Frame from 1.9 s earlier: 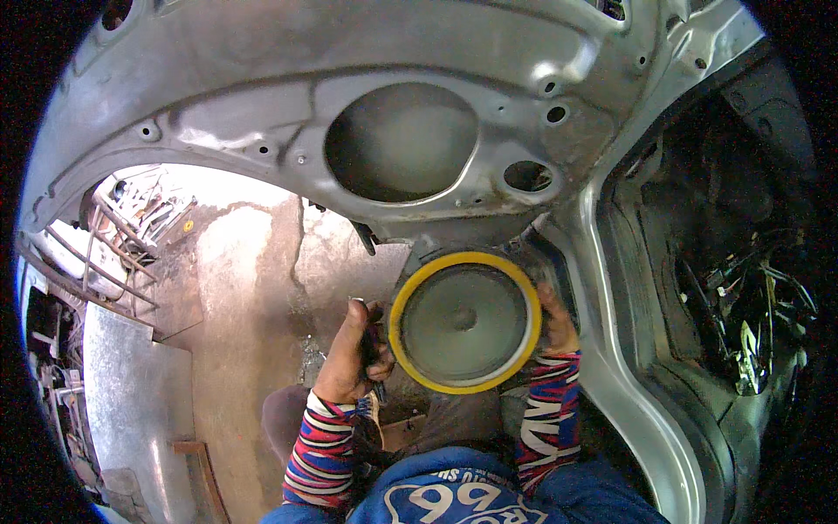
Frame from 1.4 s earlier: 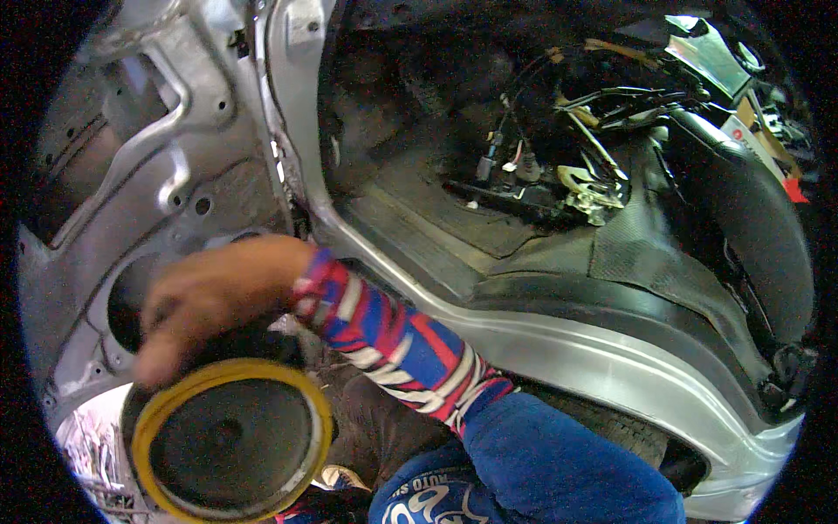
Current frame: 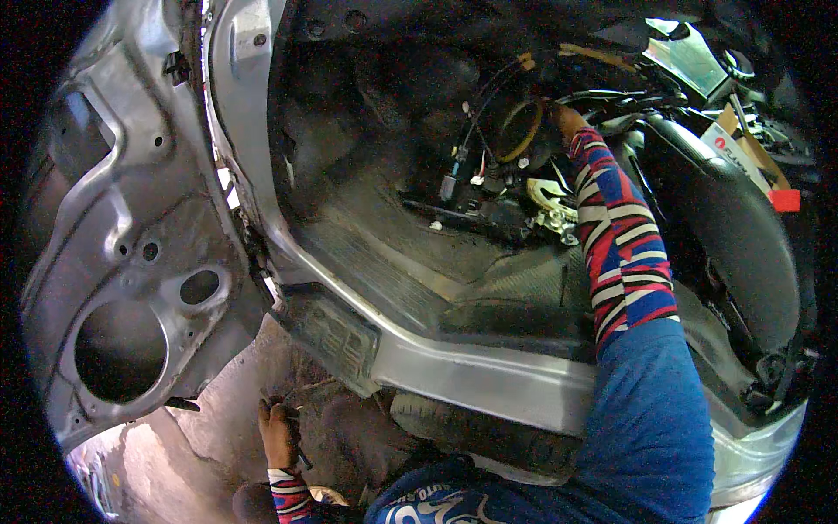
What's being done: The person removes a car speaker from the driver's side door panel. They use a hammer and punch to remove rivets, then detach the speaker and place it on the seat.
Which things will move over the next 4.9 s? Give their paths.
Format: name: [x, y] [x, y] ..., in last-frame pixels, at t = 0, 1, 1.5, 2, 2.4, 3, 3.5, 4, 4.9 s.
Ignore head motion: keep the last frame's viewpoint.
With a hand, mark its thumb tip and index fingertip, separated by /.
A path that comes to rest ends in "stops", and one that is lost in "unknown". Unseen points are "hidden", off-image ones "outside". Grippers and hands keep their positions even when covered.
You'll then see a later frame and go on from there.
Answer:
steel punch chisel: [291, 439] [288, 437] [278, 442] [240, 456] [267, 436] [419, 160] [405, 156] stops
hammer with wooden handle: hidden hidden hidden hidden hidden hidden hidden [338, 511] outside
left hand: [280, 407]/[282, 399] [274, 415]/[258, 400] [260, 428]/[265, 426] [230, 448]/[237, 439] [222, 458]/[242, 434] [287, 431]/[298, 432] [298, 437]/[300, 440] outside outside
right hand: [544, 105]/[547, 110] [550, 78]/[569, 82] outside [266, 433]/[227, 404] [315, 420]/[309, 403] [399, 173]/[409, 168] [400, 163]/[407, 148] [415, 158]/[415, 144] [412, 164]/[412, 147]

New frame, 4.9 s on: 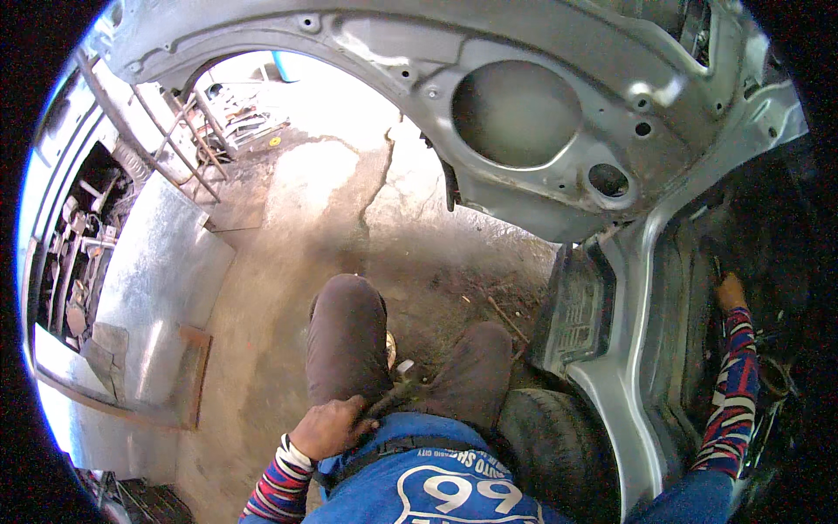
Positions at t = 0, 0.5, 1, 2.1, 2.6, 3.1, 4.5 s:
steel punch chisel: [720, 272] [713, 264] [748, 315] hidden hidden hidden hidden
hammer with wooden handle: [382, 403] [506, 354] [684, 299] [689, 314] stops
left hand: [378, 425]/[364, 410] [492, 386]/[498, 362] [694, 294]/[683, 303] [687, 335]/[680, 320] [607, 342]/[585, 363] [472, 193]/[435, 274] [346, 322]/[346, 310]
right hand: [715, 287]/[724, 277] [710, 281]/[716, 277] [747, 338]/[748, 343] unknown

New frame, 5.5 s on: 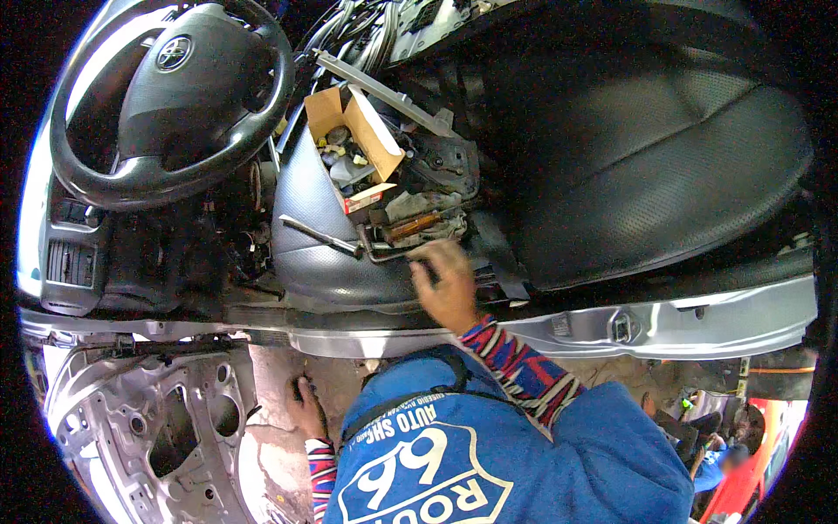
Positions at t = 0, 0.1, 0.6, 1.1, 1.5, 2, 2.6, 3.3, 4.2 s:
steel punch chisel: [321, 236] [321, 236] [321, 236] [321, 236] [321, 236] [321, 236] [316, 245] [383, 227] hidden
screwdriver with orange handle: [429, 220] [429, 220] [436, 217] [413, 190] [298, 274] [284, 284] [263, 329] [293, 332] [301, 385]
dirty grey rag: [422, 212] [422, 212] [422, 212] [435, 208] [505, 171] [468, 189] stops
left hand: [301, 379]/[304, 376] [288, 364]/[292, 359] [402, 242]/[403, 220] [387, 244]/[373, 223] [325, 293]/[322, 302] [312, 294]/[313, 311] [289, 329]/[298, 343] [314, 340]/[322, 347] [319, 386]/[326, 392]
right hand: [416, 265]/[417, 255] [447, 250]/[451, 239] [452, 247]/[458, 242] [452, 230]/[456, 214] [515, 182]/[531, 178] [383, 244]/[393, 226] [345, 241]/[349, 234] [409, 232]/[424, 199] [398, 236]/[404, 201]

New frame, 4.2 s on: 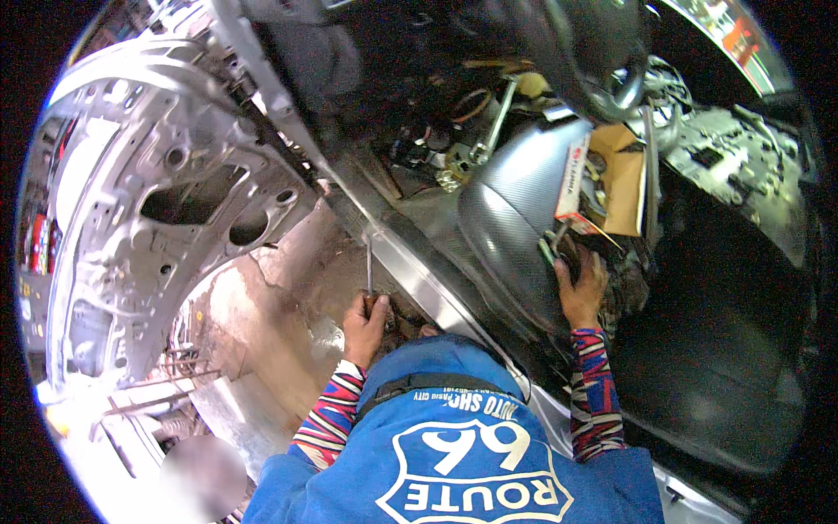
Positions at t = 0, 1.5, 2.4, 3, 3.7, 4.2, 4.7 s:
screwdriver with orange handle: [369, 282] [286, 472] [265, 491] [267, 487] [259, 448] [266, 437] [186, 322]
silver van door: [151, 236] [151, 236] [144, 230] [231, 285] [540, 215] stops
left hand: [383, 298]/[379, 307] [293, 478]/[300, 477] [267, 495]/[277, 496] [268, 493]/[278, 493] [259, 455]/[265, 456] [266, 447]/[267, 448] [188, 325]/[191, 331]
right hand: [558, 265]/[582, 248] [198, 409]/[193, 399] [94, 380]/[97, 362] [190, 499]/[191, 470] [399, 519]/[417, 506] [363, 453]/[379, 452] [288, 333]/[304, 332]

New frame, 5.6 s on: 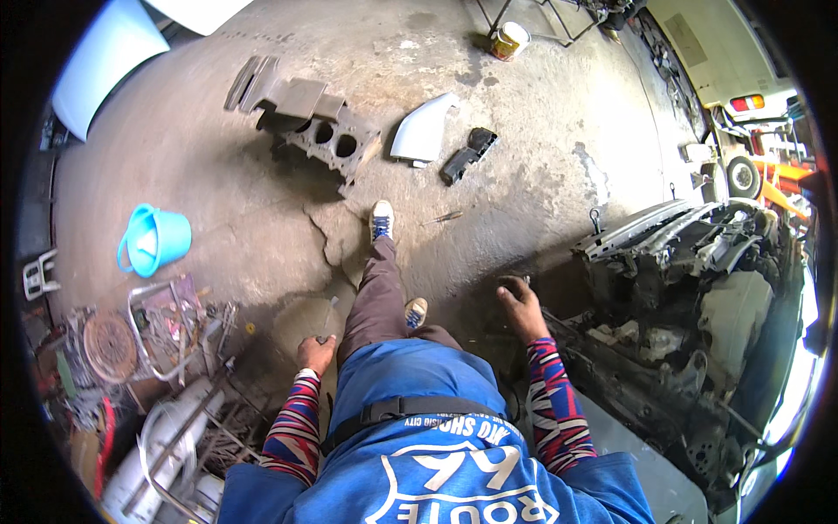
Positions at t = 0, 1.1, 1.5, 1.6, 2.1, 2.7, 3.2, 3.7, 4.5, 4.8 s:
screwdriver with orange handle: [326, 325] [364, 236] [389, 243] [398, 240] [416, 257] [412, 324] [412, 440] [446, 493] outside outside
screwdriver with black and yellow handle: [445, 217] [445, 222] [461, 223] [470, 239] [429, 389] [285, 434] [336, 514] [318, 517] outside outside
left hand: [333, 339]/[324, 344] [371, 238]/[358, 240] [389, 252]/[373, 257] [397, 249]/[381, 251] [402, 263]/[388, 250] [394, 325]/[389, 312] [399, 439]/[396, 426] [437, 497]/[440, 482] outside outside
right hand: [499, 294]/[501, 284] [451, 220]/[458, 227] [470, 222]/[472, 226] [479, 238]/[483, 243] [427, 405]/[427, 407] [271, 436]/[272, 431] [333, 512]/[333, 504] [324, 513]/[321, 510] outside outside

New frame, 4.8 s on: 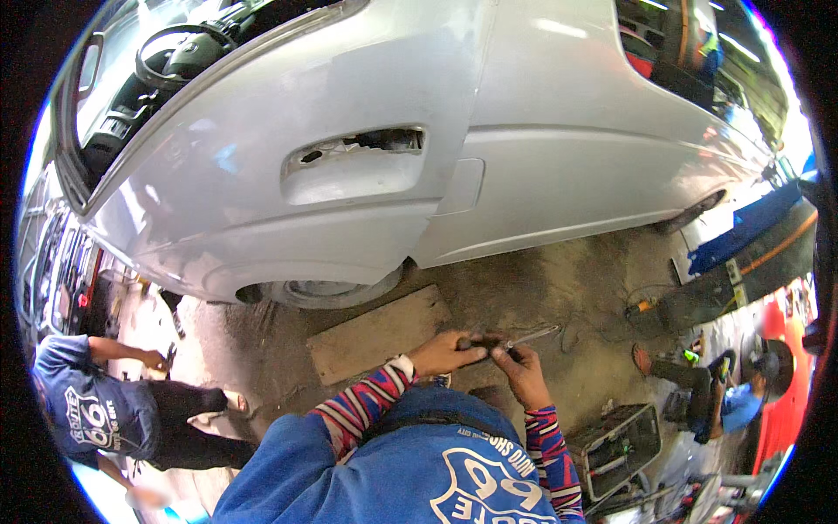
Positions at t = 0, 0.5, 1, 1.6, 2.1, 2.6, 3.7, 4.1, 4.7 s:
screwdriver with orange handle: [478, 341] [431, 284] [436, 290] [434, 345] [408, 306] [452, 320] [189, 367] [194, 410] [202, 444]
silver van door: [275, 157] [275, 157] [275, 157] [237, 162] [171, 340] [173, 374] [165, 371] [164, 389] [164, 392]
screwdriver with black and yellow handle: [513, 341] [439, 273] [438, 282] [433, 340] [406, 297] [450, 313] [189, 362] [196, 406] [203, 441]
left hand: [482, 355]/[483, 340] [445, 296]/[434, 301] [453, 302]/[441, 318] [463, 338]/[456, 344] [415, 272]/[425, 271] [465, 303]/[473, 320] [204, 356]/[194, 373] [197, 399]/[193, 417] [210, 431]/[206, 448]
right hand: [496, 354]/[493, 344] [476, 198]/[476, 193] [419, 97]/[424, 102] [404, 102]/[396, 102] [479, 160]/[431, 188] [359, 229]/[298, 209] [312, 237]/[307, 243] [291, 216]/[286, 219] [249, 214]/[244, 218]

